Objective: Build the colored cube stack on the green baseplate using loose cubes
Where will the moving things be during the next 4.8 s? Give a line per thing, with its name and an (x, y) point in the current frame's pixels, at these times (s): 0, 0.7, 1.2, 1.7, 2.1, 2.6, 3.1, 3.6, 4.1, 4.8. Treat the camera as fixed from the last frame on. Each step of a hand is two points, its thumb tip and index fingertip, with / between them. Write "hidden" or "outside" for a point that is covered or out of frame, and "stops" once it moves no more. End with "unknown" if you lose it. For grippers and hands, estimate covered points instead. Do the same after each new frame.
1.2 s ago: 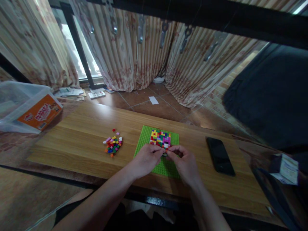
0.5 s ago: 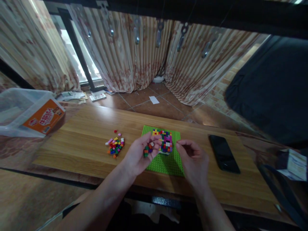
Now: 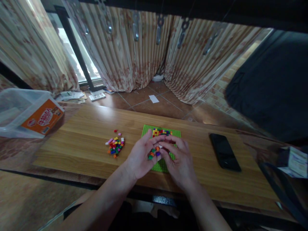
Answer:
white cube: (160, 147) (176, 142) (168, 143) (166, 146) (169, 144) stops
purple cube: (158, 154) hidden hidden hidden hidden hidden hidden (156, 149) (155, 149) (166, 145)
orange cube: (154, 151) hidden hidden hidden hidden hidden hidden (153, 146) (152, 145) hidden
orange cube: (150, 158) hidden hidden hidden hidden hidden hidden (149, 151) (150, 149) hidden
left hand: (151, 130)/(167, 137) (162, 141)/(162, 145) (165, 148)/(165, 158) (165, 150)/(165, 161) (165, 150)/(166, 160) (165, 150)/(165, 162) (161, 140)/(166, 145) (145, 128)/(162, 133) (145, 127)/(161, 133) (159, 142)/(156, 151)
right hand: (163, 150)/(159, 144) (177, 144)/(171, 139) (168, 150)/(164, 150) (168, 147)/(167, 148) (171, 146)/(170, 145) (169, 147)/(170, 147) (171, 145)/(171, 146) (160, 152)/(157, 149) (158, 152)/(155, 150) (168, 148)/(165, 146)

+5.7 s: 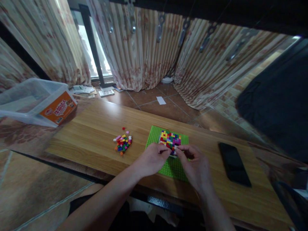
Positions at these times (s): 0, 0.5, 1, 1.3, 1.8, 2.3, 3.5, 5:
orange cube: hidden hidden (159, 148) (166, 148) (178, 145) (170, 149) (206, 164) (175, 144)
orange cube: hidden hidden (156, 148) (162, 153) (148, 146) hidden hidden hidden
green cube: hidden hidden (154, 152) (160, 156) (146, 149) hidden hidden hidden
left hand: (173, 153)/(168, 163) (173, 152)/(170, 162) (153, 127)/(167, 132) (156, 129)/(174, 135) (151, 128)/(159, 132) (164, 137)/(164, 140) (173, 146)/(170, 154) (165, 141)/(159, 151)
right hand: (177, 150)/(176, 149) (174, 149)/(176, 151) (181, 148)/(177, 148) (169, 150)/(164, 144) (180, 145)/(177, 144) (172, 149)/(170, 149) (205, 163)/(205, 170) (176, 147)/(174, 143)

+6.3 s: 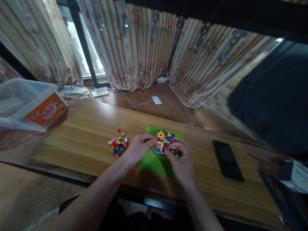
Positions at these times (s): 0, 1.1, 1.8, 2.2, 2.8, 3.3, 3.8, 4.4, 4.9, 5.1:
orange cube: hidden hidden hidden (178, 148) (164, 148) (166, 147) (165, 149) hidden hidden hidden
green cube: hidden (156, 158) (155, 157) (149, 153) hidden hidden hidden hidden hidden hidden
left hand: (158, 140)/(156, 147) (153, 132)/(172, 139) (154, 134)/(171, 143) (156, 135)/(166, 141) (163, 148)/(163, 157) (163, 150)/(161, 161) (163, 151)/(162, 161) (163, 152)/(162, 161) (163, 153)/(164, 160) (164, 149)/(166, 155)
right hand: (168, 150)/(170, 148) (162, 159)/(156, 153) (159, 159)/(156, 154) (179, 150)/(177, 149) (166, 149)/(165, 149) (170, 147)/(168, 147) (170, 147)/(170, 142) stops

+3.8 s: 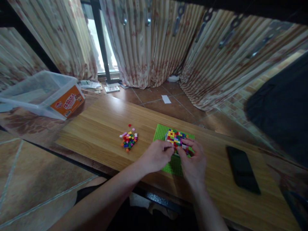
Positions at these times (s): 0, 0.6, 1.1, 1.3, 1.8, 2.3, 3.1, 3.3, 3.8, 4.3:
green cube: hidden hidden hidden hidden (161, 149) (184, 150) (174, 147) (174, 148) (176, 148) hidden
left hand: (174, 150)/(172, 159) (174, 150)/(172, 159) (174, 151)/(174, 159) (175, 147)/(177, 153) (160, 126)/(176, 133) (168, 131)/(171, 133) (171, 147)/(176, 154) (173, 148)/(178, 156) (173, 149)/(178, 157) (172, 150)/(174, 159)
right hand: (180, 147)/(181, 141) (182, 145)/(181, 141) (180, 145)/(180, 140) (180, 146)/(179, 140) (167, 154)/(164, 147) (186, 153)/(183, 147) (178, 150)/(174, 148) (179, 150)/(176, 148) (180, 146)/(181, 140) (179, 147)/(181, 141)

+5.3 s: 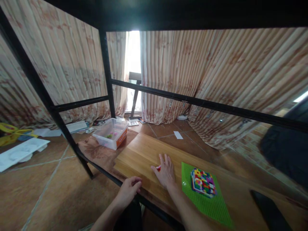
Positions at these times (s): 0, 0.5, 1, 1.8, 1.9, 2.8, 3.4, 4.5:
bunch of loose colored cubes: (160, 169) (163, 173) (162, 175) (162, 174) (161, 173) (152, 184) (145, 192) (150, 187)
left hand: (142, 182)/(143, 182) (154, 179)/(156, 179) (158, 172)/(159, 173) (159, 166)/(159, 167) (160, 165)/(160, 166) (156, 170)/(159, 169) (144, 181)/(146, 176) (148, 178)/(152, 173)
right hand: (153, 166)/(160, 156) (158, 163)/(159, 167) (159, 163)/(159, 167) (160, 160)/(160, 168) (166, 156)/(164, 165) (148, 165)/(150, 171) (158, 170)/(166, 162) (158, 165)/(160, 173)

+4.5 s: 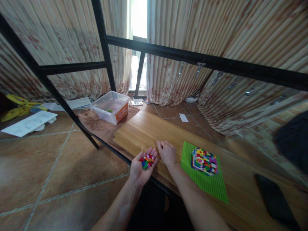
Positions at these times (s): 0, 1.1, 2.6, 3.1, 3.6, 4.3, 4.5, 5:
green baseplate with colored cube stack: (204, 169) (204, 169) (204, 169) (204, 169) (204, 169) (204, 169) (203, 166) (197, 170)
bunch of loose colored cubes: (147, 161) (157, 154) (158, 157) (156, 159) (161, 161) (166, 162) (168, 164) (169, 165)
left hand: (145, 152)/(151, 148) (157, 145)/(160, 145) (159, 146)/(162, 147) (157, 148)/(159, 150) (163, 152)/(165, 153) (168, 153)/(168, 158) (171, 153)/(171, 158) (171, 154)/(170, 160)
right hand: (158, 142)/(159, 149) (167, 137)/(163, 142) (161, 142)/(160, 150) (217, 157)/(215, 154) (233, 170)/(226, 168) (233, 189)/(226, 186) (231, 185)/(225, 184) (215, 200)/(209, 200)

